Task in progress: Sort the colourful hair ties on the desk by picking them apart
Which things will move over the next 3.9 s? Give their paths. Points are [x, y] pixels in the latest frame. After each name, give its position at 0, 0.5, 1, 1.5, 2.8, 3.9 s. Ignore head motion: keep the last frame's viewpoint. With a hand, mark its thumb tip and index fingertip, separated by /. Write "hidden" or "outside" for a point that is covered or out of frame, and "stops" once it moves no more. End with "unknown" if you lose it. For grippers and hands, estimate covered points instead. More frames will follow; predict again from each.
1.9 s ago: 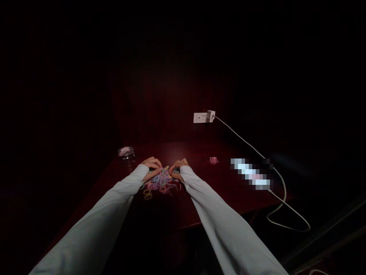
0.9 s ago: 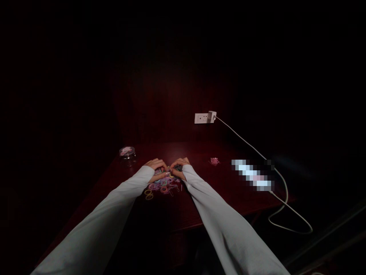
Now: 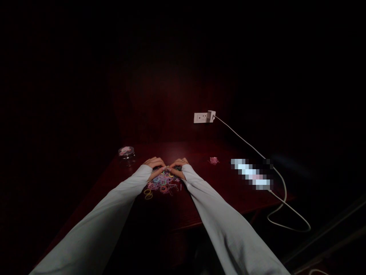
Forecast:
small pink hair tie: [168, 167] [186, 159] [208, 157] hidden hidden hidden
left hand: [165, 167]/[165, 169] [158, 162]/[160, 166] [154, 160]/[158, 166] [155, 157]/[161, 165] [162, 171]/[163, 168] [161, 175]/[161, 171]
right hand: [166, 168]/[167, 169] [188, 159]/[188, 160] [207, 154]/[209, 159] [162, 179]/[162, 169] [169, 165]/[168, 164] [170, 168]/[168, 166]

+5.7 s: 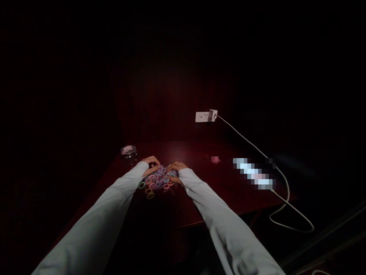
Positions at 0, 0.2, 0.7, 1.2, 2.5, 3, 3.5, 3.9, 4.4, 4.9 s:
small pink hair tie: hidden hidden hidden hidden hidden [167, 168] [166, 166] [166, 166] [166, 166] [184, 156]
left hand: [160, 165]/[159, 167] [160, 165]/[160, 165] [161, 173]/[163, 171] [160, 171]/[162, 170] [161, 170]/[162, 169] [162, 170]/[163, 169] [163, 165]/[162, 167] [164, 164]/[163, 168] [164, 163]/[163, 168] [159, 162]/[162, 163]

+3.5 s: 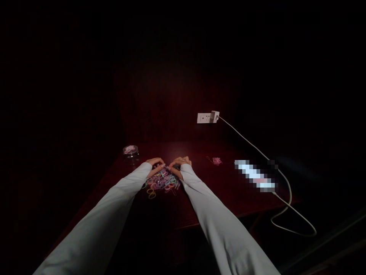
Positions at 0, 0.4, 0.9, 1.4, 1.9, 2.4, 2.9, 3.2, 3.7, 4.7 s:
pile of colourful hair ties: [164, 180] [164, 180] [164, 180] [164, 180] [164, 180] [164, 180] [164, 180] [164, 180] [164, 180] [171, 179]
small pink hair tie: [168, 167] [167, 166] [167, 166] [185, 157] [210, 157] hidden hidden hidden hidden hidden
left hand: [164, 165]/[163, 167] [165, 164]/[164, 168] [166, 163]/[164, 168] [160, 162]/[163, 163] [155, 160]/[159, 162] [156, 160]/[160, 163] [157, 161]/[161, 165] [155, 154]/[161, 162] [157, 152]/[165, 158] [173, 183]/[176, 180]
right hand: [166, 166]/[168, 167] [166, 165]/[167, 167] [166, 164]/[166, 166] [187, 156]/[187, 160] [210, 156]/[211, 161] [205, 156]/[204, 154] [201, 159]/[204, 158] [191, 162]/[190, 158] [177, 160]/[173, 159] unknown

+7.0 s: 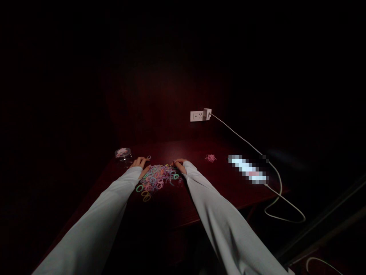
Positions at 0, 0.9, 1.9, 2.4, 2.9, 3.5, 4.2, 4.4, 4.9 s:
left hand: [148, 166]/[149, 160] [151, 156]/[158, 160] [159, 165]/[160, 164] [161, 168]/[163, 167] [167, 178]/[171, 168] [163, 175]/[168, 170] [160, 166]/[163, 166] [160, 167]/[164, 167] [161, 174]/[165, 169]
right hand: [173, 160]/[170, 165] [173, 160]/[169, 165] [172, 161]/[169, 165] [171, 165]/[170, 166] [174, 165]/[174, 166] [173, 165]/[173, 166] [172, 165]/[171, 167] [168, 171]/[168, 169] [169, 174]/[167, 172]

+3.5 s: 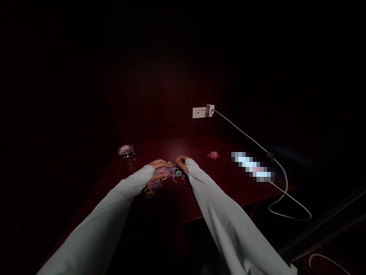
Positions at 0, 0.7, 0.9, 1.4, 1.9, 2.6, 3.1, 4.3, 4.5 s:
left hand: [167, 172]/[171, 168] [163, 164]/[166, 163] [164, 164]/[167, 164] [165, 171]/[168, 166] [165, 171]/[168, 167] [163, 163]/[163, 164] [156, 154]/[157, 161] [167, 165]/[167, 166] [169, 165]/[167, 168]
right hand: [176, 162]/[176, 163] [175, 163]/[175, 164] [171, 168]/[171, 166] [172, 171]/[171, 169] [174, 168]/[171, 167] [173, 165]/[171, 164] [173, 176]/[173, 172] [165, 161]/[169, 164] [164, 163]/[168, 165]

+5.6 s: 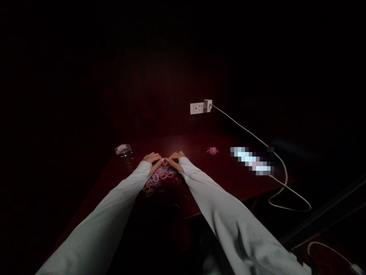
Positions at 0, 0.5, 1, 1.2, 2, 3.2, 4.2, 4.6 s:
small pink hair tie: [164, 160] [201, 145] hidden hidden hidden hidden hidden hidden
left hand: [164, 158]/[163, 165] [160, 159]/[160, 165] [160, 160]/[160, 166] [159, 157]/[158, 164] [155, 154]/[156, 162] [151, 148]/[152, 157] [152, 150]/[154, 157] [152, 152]/[155, 157]
right hand: [163, 159]/[165, 165] [199, 145]/[200, 150] [214, 143]/[214, 152] [197, 146]/[199, 162] [170, 193]/[171, 197] [154, 174]/[153, 164] [162, 153]/[162, 154] [163, 157]/[165, 158]

